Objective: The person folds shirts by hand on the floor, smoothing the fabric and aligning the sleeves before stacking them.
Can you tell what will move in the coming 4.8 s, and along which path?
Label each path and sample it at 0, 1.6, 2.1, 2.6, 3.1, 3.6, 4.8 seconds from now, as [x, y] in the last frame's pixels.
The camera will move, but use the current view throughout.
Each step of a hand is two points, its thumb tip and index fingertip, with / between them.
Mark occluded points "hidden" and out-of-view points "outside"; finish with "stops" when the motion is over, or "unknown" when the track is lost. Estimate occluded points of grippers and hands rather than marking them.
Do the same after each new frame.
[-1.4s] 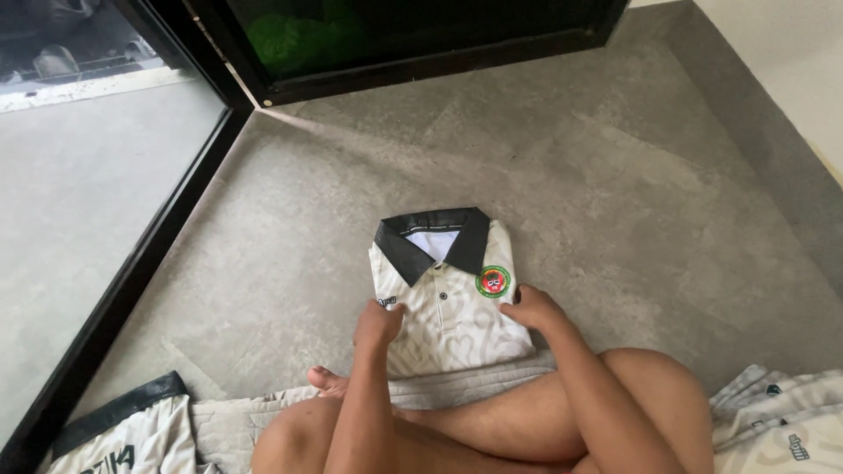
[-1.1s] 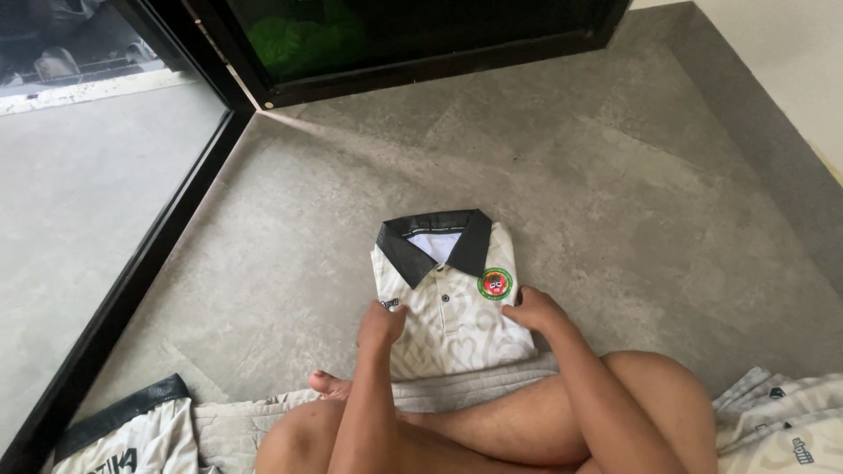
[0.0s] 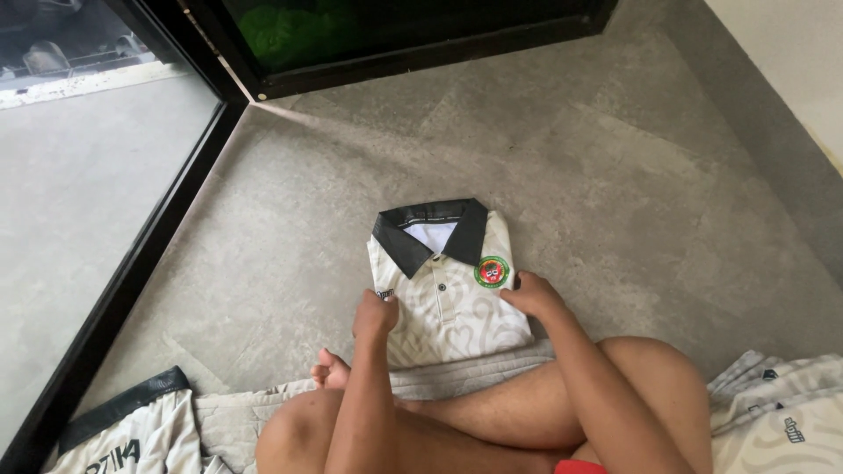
folded cream polo shirt with black collar: [444, 284] [446, 291] [442, 284] [439, 277] [432, 277] [437, 266] [439, 267]
right hand: [494, 291]/[517, 280] [501, 303]/[513, 297] unknown

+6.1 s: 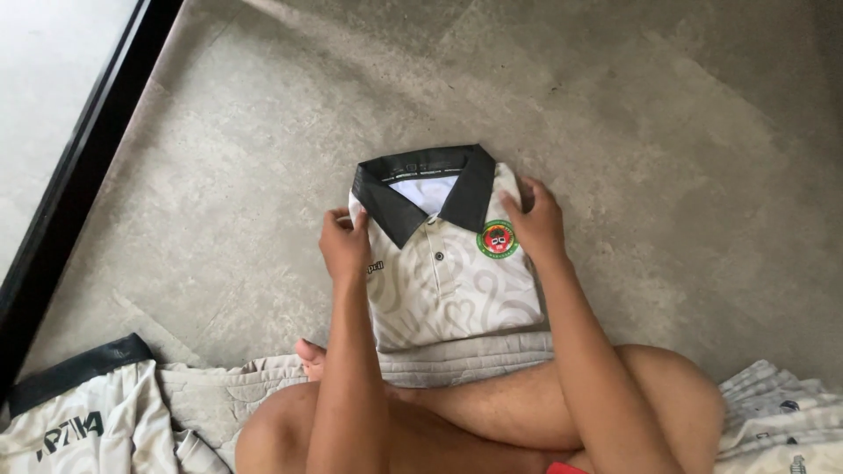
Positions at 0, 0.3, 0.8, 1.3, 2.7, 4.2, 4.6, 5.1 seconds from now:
folded cream polo shirt with black collar: [443, 250] [441, 249] [436, 254] [449, 276] [449, 283] [445, 224] [444, 233] [667, 303]
left hand: [362, 212]/[348, 214] [409, 278]/[365, 279] [373, 248]/[354, 250] [365, 211]/[349, 214] [397, 296]/[369, 293] [393, 223]/[371, 222] [387, 212]/[379, 200] [534, 233]/[513, 187]
right hand: [500, 193]/[521, 180] [495, 286]/[529, 258] [510, 246]/[529, 237] [510, 218]/[527, 205] [507, 283]/[526, 270] [495, 202]/[515, 205] [488, 218]/[507, 203] [670, 302]/[709, 268]

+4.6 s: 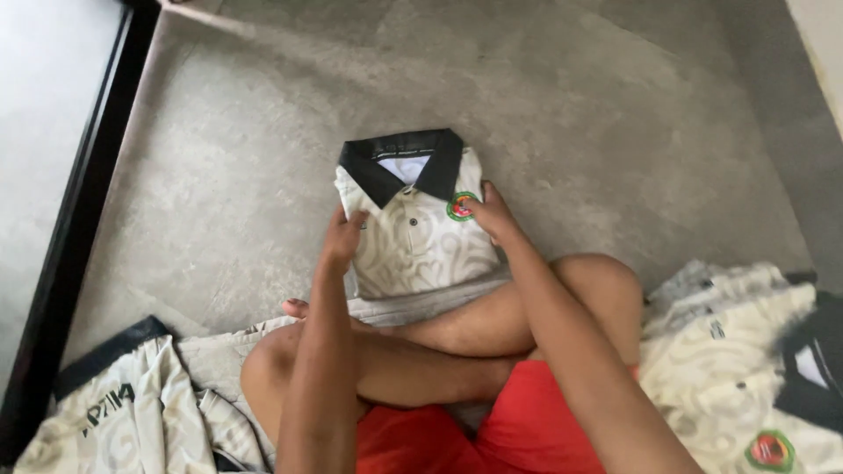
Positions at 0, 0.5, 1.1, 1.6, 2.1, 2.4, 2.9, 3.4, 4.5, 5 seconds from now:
folded cream polo shirt with black collar: [415, 216] [592, 229] [612, 257] [650, 265] [632, 293] [724, 412] stops
cream long-sleeved shirt with KARTIKA 05 print: hidden hidden hidden hidden hidden hidden hidden outside [102, 359] [315, 232]
left hand: [363, 208]/[356, 199] [478, 193]/[458, 157] [524, 240]/[498, 232] [584, 198]/[608, 148] [585, 228]/[575, 176] [689, 316]/[695, 298] [459, 258]/[443, 209] [208, 397]/[159, 404] [353, 297]/[341, 286] [330, 290]/[315, 272]
right hand: [460, 199]/[477, 182] [630, 243]/[660, 206] [618, 313]/[648, 284] [601, 233]/[651, 175] [591, 257]/[627, 207] [707, 360]/[761, 339] [460, 251]/[464, 209] [277, 341]/[248, 302] [329, 275]/[330, 275] [441, 188]/[443, 177]

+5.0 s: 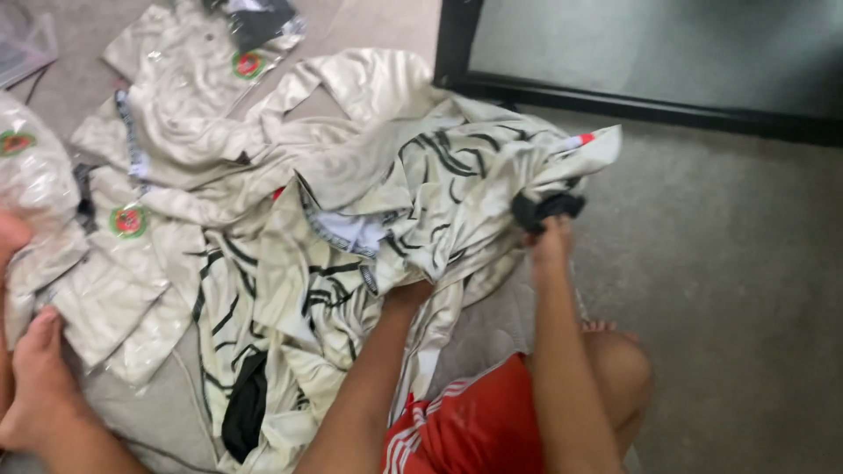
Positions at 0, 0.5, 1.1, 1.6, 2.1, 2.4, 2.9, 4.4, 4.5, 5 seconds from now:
cream long-sleeved shirt with KARTIKA 05 print: [448, 198] [415, 181] [418, 201] [407, 247] [397, 251] [353, 263] [529, 234] [560, 291] [552, 287] [501, 272]
left hand: [449, 233]/[440, 220] [265, 213]/[304, 201] [426, 236]/[403, 236] [409, 323]/[404, 321] [344, 290]/[372, 282] [346, 282]/[355, 282] [490, 226]/[466, 226] [523, 358]/[488, 374] [523, 353]/[493, 350] [411, 285]/[393, 270]
right hand: [543, 218]/[546, 213] [488, 250]/[482, 252] [486, 268]/[475, 275] [471, 260]/[491, 257] [479, 235]/[484, 246] [492, 206]/[485, 205] [619, 301]/[617, 302] [587, 356]/[586, 341] [563, 361]/[563, 346] [528, 363]/[524, 334]

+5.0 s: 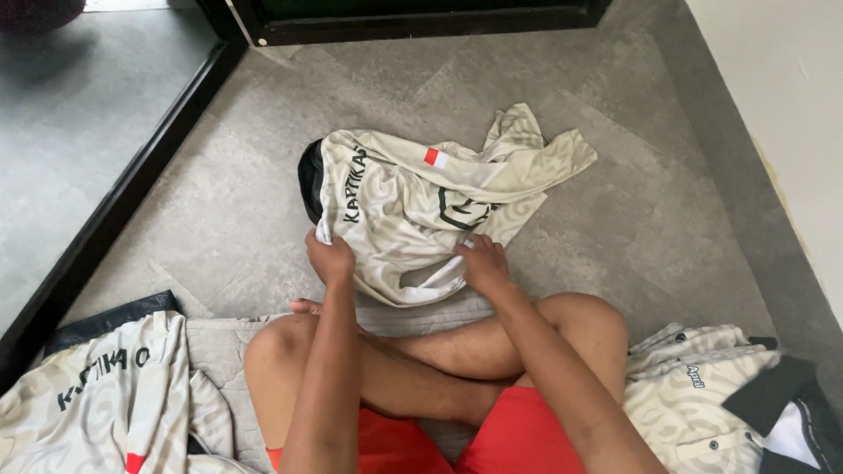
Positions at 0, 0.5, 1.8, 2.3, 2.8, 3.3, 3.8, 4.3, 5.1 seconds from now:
cream long-sleeved shirt with KARTIKA 05 print: [421, 204] [419, 187] [432, 151] [444, 163] [431, 171] [434, 186] [439, 186] [437, 185] [423, 183]
left hand: [336, 239]/[316, 231] [370, 226]/[353, 198] [429, 208]/[408, 188] [416, 204]/[394, 190] [408, 240]/[402, 212] [402, 240]/[388, 237] [410, 229]/[386, 237] [387, 191]/[387, 180] [321, 108]/[323, 113]
right hand: [467, 274]/[456, 251] [465, 239]/[468, 235] [480, 99]/[493, 76] [588, 136]/[607, 110] [466, 221]/[467, 216] [491, 210]/[505, 194] [525, 180]/[535, 168] [530, 163]/[533, 154] [555, 106]/[560, 104]

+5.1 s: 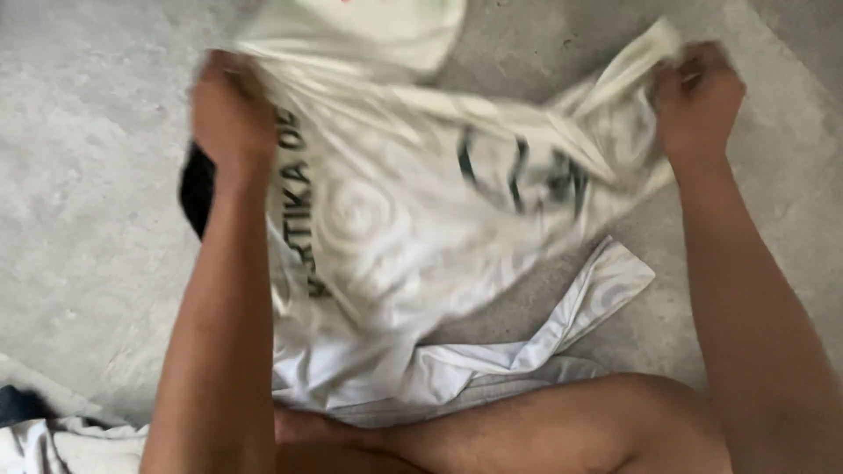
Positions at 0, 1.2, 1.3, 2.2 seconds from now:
cream long-sleeved shirt with KARTIKA 05 print: [428, 204] [421, 224] [426, 228] [432, 235]
left hand: [235, 67]/[242, 70] [398, 312]/[360, 298] [400, 317]/[360, 301] [393, 291]/[374, 277]
right hand: [666, 63]/[676, 59] [556, 273]/[558, 244] [556, 252]/[560, 236] [667, 247]/[664, 232]

